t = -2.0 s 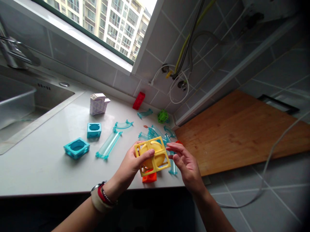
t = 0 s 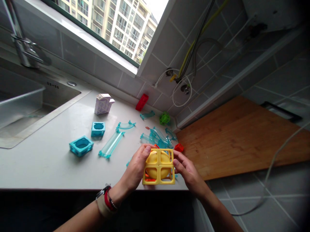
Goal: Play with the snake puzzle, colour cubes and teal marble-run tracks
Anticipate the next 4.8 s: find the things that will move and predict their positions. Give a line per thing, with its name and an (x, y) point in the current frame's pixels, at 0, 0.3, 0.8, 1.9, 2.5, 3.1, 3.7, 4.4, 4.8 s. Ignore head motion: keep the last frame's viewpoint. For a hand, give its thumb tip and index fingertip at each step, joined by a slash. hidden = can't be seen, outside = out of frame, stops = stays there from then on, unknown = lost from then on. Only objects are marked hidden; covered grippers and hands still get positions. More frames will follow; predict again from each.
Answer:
yellow cube block assembly: (159, 166) (161, 167) (164, 165) (169, 166) (172, 173) (171, 169) (162, 135) (159, 114) (161, 114)
small yellow cube piece: (167, 175) (169, 176) (173, 173) (179, 173) (184, 181) (183, 176) (170, 138) hidden hidden
left hand: (151, 145)/(156, 150) (154, 148)/(157, 150) (165, 165)/(158, 149) (166, 209)/(162, 146) (166, 198)/(162, 152) (167, 197)/(159, 148) (161, 164)/(142, 128) (143, 145)/(142, 133) (144, 144)/(144, 135)
right hand: (173, 160)/(167, 151) (172, 164)/(165, 160) (173, 164)/(167, 154) (178, 159)/(174, 147) (173, 207)/(174, 152) (184, 203)/(179, 143) (171, 146)/(165, 118) (160, 118)/(159, 107) (162, 117)/(161, 107)

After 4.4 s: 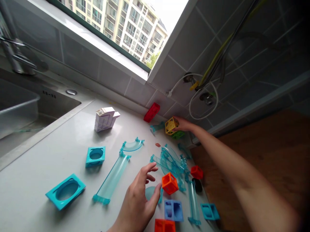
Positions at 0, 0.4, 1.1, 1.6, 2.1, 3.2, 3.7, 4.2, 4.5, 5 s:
left hand: (157, 184)/(156, 165) (158, 183)/(158, 168) (158, 184)/(158, 169) (158, 185)/(158, 171) (159, 188)/(161, 176) unknown
right hand: (173, 131)/(171, 117) (176, 131)/(174, 117) (175, 134)/(171, 121) (177, 136)/(171, 121) (175, 133)/(169, 116) unknown

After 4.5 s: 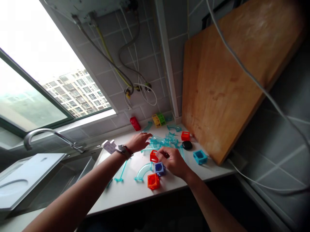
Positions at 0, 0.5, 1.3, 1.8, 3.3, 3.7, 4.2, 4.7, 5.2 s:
curved teal track: (156, 140) (159, 140) (154, 134) (166, 144) (164, 152) (171, 149) (204, 139) (203, 139) (196, 142)
left hand: (149, 142)/(154, 137) (155, 142)/(162, 137) (153, 139)/(156, 136) (164, 147)/(169, 149) (159, 144)/(168, 144) (169, 145)/(174, 143) (162, 163)/(165, 159) (154, 190)/(150, 177) (141, 173)/(138, 167)
right hand: (155, 152)/(156, 157) (160, 165)/(159, 169) (174, 150)/(173, 153) (189, 141)/(185, 144) (160, 161)/(161, 149) (165, 154)/(170, 153) (195, 137)/(195, 142) (193, 139)/(193, 145) (187, 141)/(188, 148)

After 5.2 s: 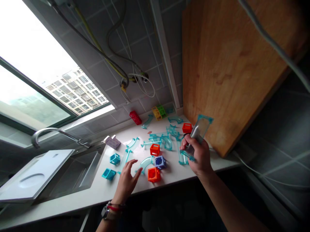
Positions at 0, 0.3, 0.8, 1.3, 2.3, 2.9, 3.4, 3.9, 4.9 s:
curved teal track: (196, 136) (196, 137) (195, 136) (185, 141) (189, 136) (190, 135) (188, 135) (184, 141) (159, 173)
curved teal track: (148, 122) (148, 122) (148, 122) (148, 122) (148, 122) (148, 122) (147, 121) (133, 134) (138, 172)
left hand: (141, 168)/(139, 162) (146, 168)/(145, 160) (130, 158)/(126, 150) (128, 161)/(123, 157) (133, 162)/(129, 156) (139, 134)/(137, 131) (148, 125)/(145, 123) (135, 146)/(133, 140) (146, 192)/(139, 173)
right hand: (186, 135)/(187, 143) (211, 131)/(192, 142) (207, 130)/(190, 140) (191, 133)/(183, 144) (194, 131)/(187, 132) (194, 130)/(188, 133) (192, 130)/(185, 131) (186, 134)/(180, 135) (153, 168)/(150, 159)

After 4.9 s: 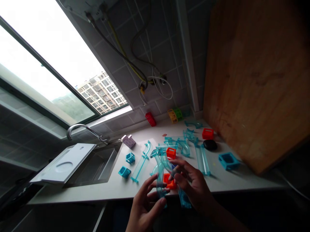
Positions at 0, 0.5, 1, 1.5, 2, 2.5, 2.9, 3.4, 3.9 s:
curved teal track: (180, 180) (180, 172) (171, 175) (168, 176) (171, 169) (171, 169) (169, 169) (150, 127) (171, 126)
curved teal track: (160, 177) (149, 177) (156, 177) (159, 180) (164, 174) (163, 174) (163, 174) (149, 129) (171, 127)
left hand: (165, 199)/(157, 176) (152, 175)/(158, 180) (160, 178)/(165, 179) (151, 173)/(156, 165) (167, 178)/(159, 161) (165, 176)/(158, 160) (164, 177)/(156, 160) (151, 132)/(150, 125) (172, 124)/(171, 121)
right hand: (174, 174)/(169, 163) (180, 164)/(174, 159) (171, 173)/(167, 166) (169, 173)/(165, 168) (172, 170)/(170, 165) (171, 170)/(169, 166) (170, 172)/(168, 166) (183, 158)/(179, 157) (187, 153)/(182, 153)

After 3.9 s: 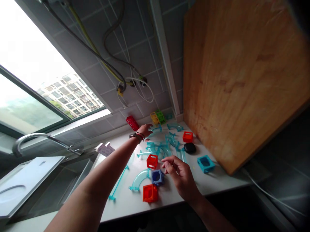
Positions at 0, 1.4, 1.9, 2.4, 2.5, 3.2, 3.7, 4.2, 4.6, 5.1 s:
straight teal track: (147, 153) (147, 153) (147, 153) (147, 153) (147, 153) (147, 153) (148, 136) (149, 132) (124, 162) (116, 169)
orange cube: (152, 161) (152, 161) (152, 161) (152, 161) (152, 161) (152, 161) (136, 158) (123, 161) stops
right hand: (166, 163)/(162, 163) outside outside outside outside/(117, 208) (150, 153)/(151, 153) (147, 140)/(150, 140) (146, 132)/(149, 128) (120, 161)/(125, 162) (156, 140)/(158, 140)

